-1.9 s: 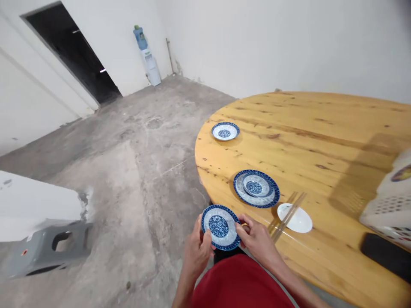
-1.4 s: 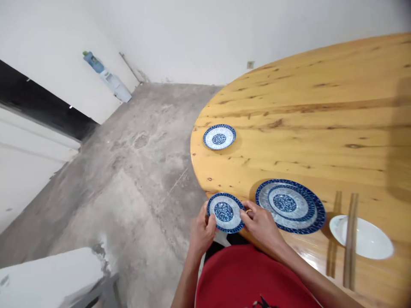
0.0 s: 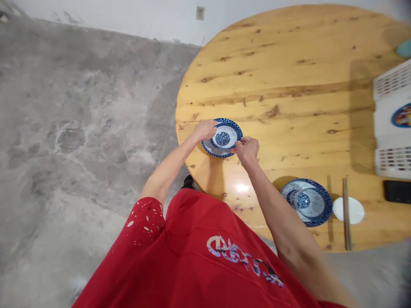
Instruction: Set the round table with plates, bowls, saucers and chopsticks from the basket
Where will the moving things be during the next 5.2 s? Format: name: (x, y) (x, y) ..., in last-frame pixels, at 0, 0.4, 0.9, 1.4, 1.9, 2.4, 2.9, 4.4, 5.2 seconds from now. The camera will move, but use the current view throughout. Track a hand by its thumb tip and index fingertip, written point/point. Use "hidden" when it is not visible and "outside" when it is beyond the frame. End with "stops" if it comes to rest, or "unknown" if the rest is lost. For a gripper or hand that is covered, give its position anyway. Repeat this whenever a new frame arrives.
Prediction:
left hand: (214, 129)/(216, 131) (214, 128)/(217, 128) (214, 129)/(217, 128) (214, 128)/(216, 128) (214, 128)/(217, 126) (213, 128)/(216, 127) (217, 124)/(213, 126) outside outside
right hand: (234, 144)/(233, 142) (233, 145)/(232, 143) (232, 145)/(232, 143) (232, 146)/(233, 145) (231, 146)/(233, 146) (231, 146)/(232, 146) (231, 142)/(231, 146) outside/(361, 307) outside

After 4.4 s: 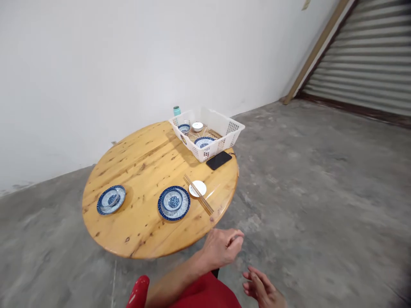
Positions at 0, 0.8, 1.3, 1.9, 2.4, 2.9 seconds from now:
left hand: (239, 240)/(246, 238) (223, 165)/(226, 164) (203, 143)/(201, 144) (193, 128)/(191, 131) (187, 134)/(187, 137) (188, 133)/(187, 136)
right hand: (251, 265)/(248, 265) (251, 162)/(250, 168) (236, 118)/(235, 121) (212, 119)/(211, 121) (191, 130)/(195, 129) (199, 125)/(201, 126)

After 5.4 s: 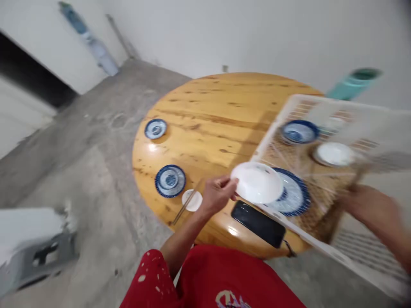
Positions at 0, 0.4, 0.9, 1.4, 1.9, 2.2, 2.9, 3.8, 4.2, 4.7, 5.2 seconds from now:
small white saucer: (257, 182) (176, 206) (158, 227) (177, 230) (170, 233) (143, 226) (113, 183) (153, 148) (154, 146) (150, 143) (150, 143)
pair of wooden chopsticks: hidden hidden (221, 225) (199, 236) (182, 245) (152, 222) (117, 198) (140, 170) (134, 161) (145, 150) (150, 145)
left hand: (235, 177)/(231, 195) (169, 204)/(171, 219) (153, 228)/(153, 242) (171, 231)/(172, 245) (166, 236)/(168, 247) (141, 228)/(142, 238) (115, 184)/(113, 191) (154, 150)/(150, 153) (155, 149)/(151, 150) (137, 151)/(135, 154) (139, 150)/(138, 152)

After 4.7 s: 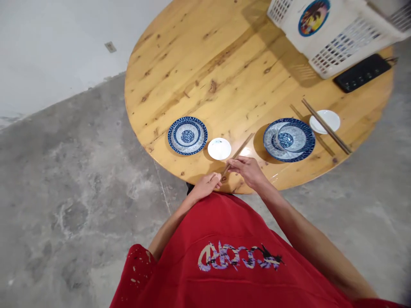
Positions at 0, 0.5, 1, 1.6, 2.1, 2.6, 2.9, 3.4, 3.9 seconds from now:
pair of wooden chopsticks: (236, 157) (216, 152) (214, 153) (215, 152) stops
left hand: (219, 175)/(219, 183) (216, 173)/(215, 178) (214, 172)/(213, 177) (214, 170)/(212, 174) (214, 167)/(213, 170) (212, 164)/(213, 170) stops
right hand: (226, 161)/(229, 164) (223, 154)/(226, 159) (223, 155)/(224, 155) (223, 155)/(224, 155) (222, 153)/(223, 154) (231, 138)/(230, 132) (224, 129)/(222, 122) (221, 129)/(217, 124) (227, 129)/(226, 121)

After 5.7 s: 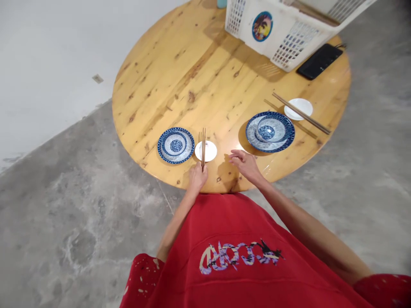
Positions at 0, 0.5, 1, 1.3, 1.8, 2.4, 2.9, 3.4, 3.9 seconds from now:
left hand: (205, 166)/(203, 168) (199, 166)/(193, 166) (201, 173)/(196, 174) (205, 160)/(199, 162) (204, 148)/(199, 150) (203, 146)/(196, 150) (244, 145)/(242, 147) outside outside
right hand: (232, 159)/(229, 153) (236, 164)/(232, 157) (244, 174)/(238, 170) (250, 179)/(244, 175) (263, 180)/(258, 178) (262, 180)/(254, 178) (309, 178)/(295, 176) outside/(409, 182) outside

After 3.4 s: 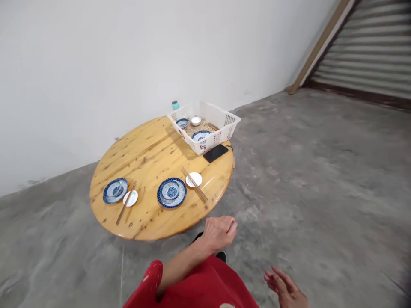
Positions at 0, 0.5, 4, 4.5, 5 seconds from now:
left hand: (231, 225)/(233, 228) (253, 206)/(254, 208) unknown
right hand: (272, 271)/(270, 270) (271, 226)/(269, 229) (211, 139)/(213, 140) (209, 137)/(210, 138) (209, 136)/(210, 137)

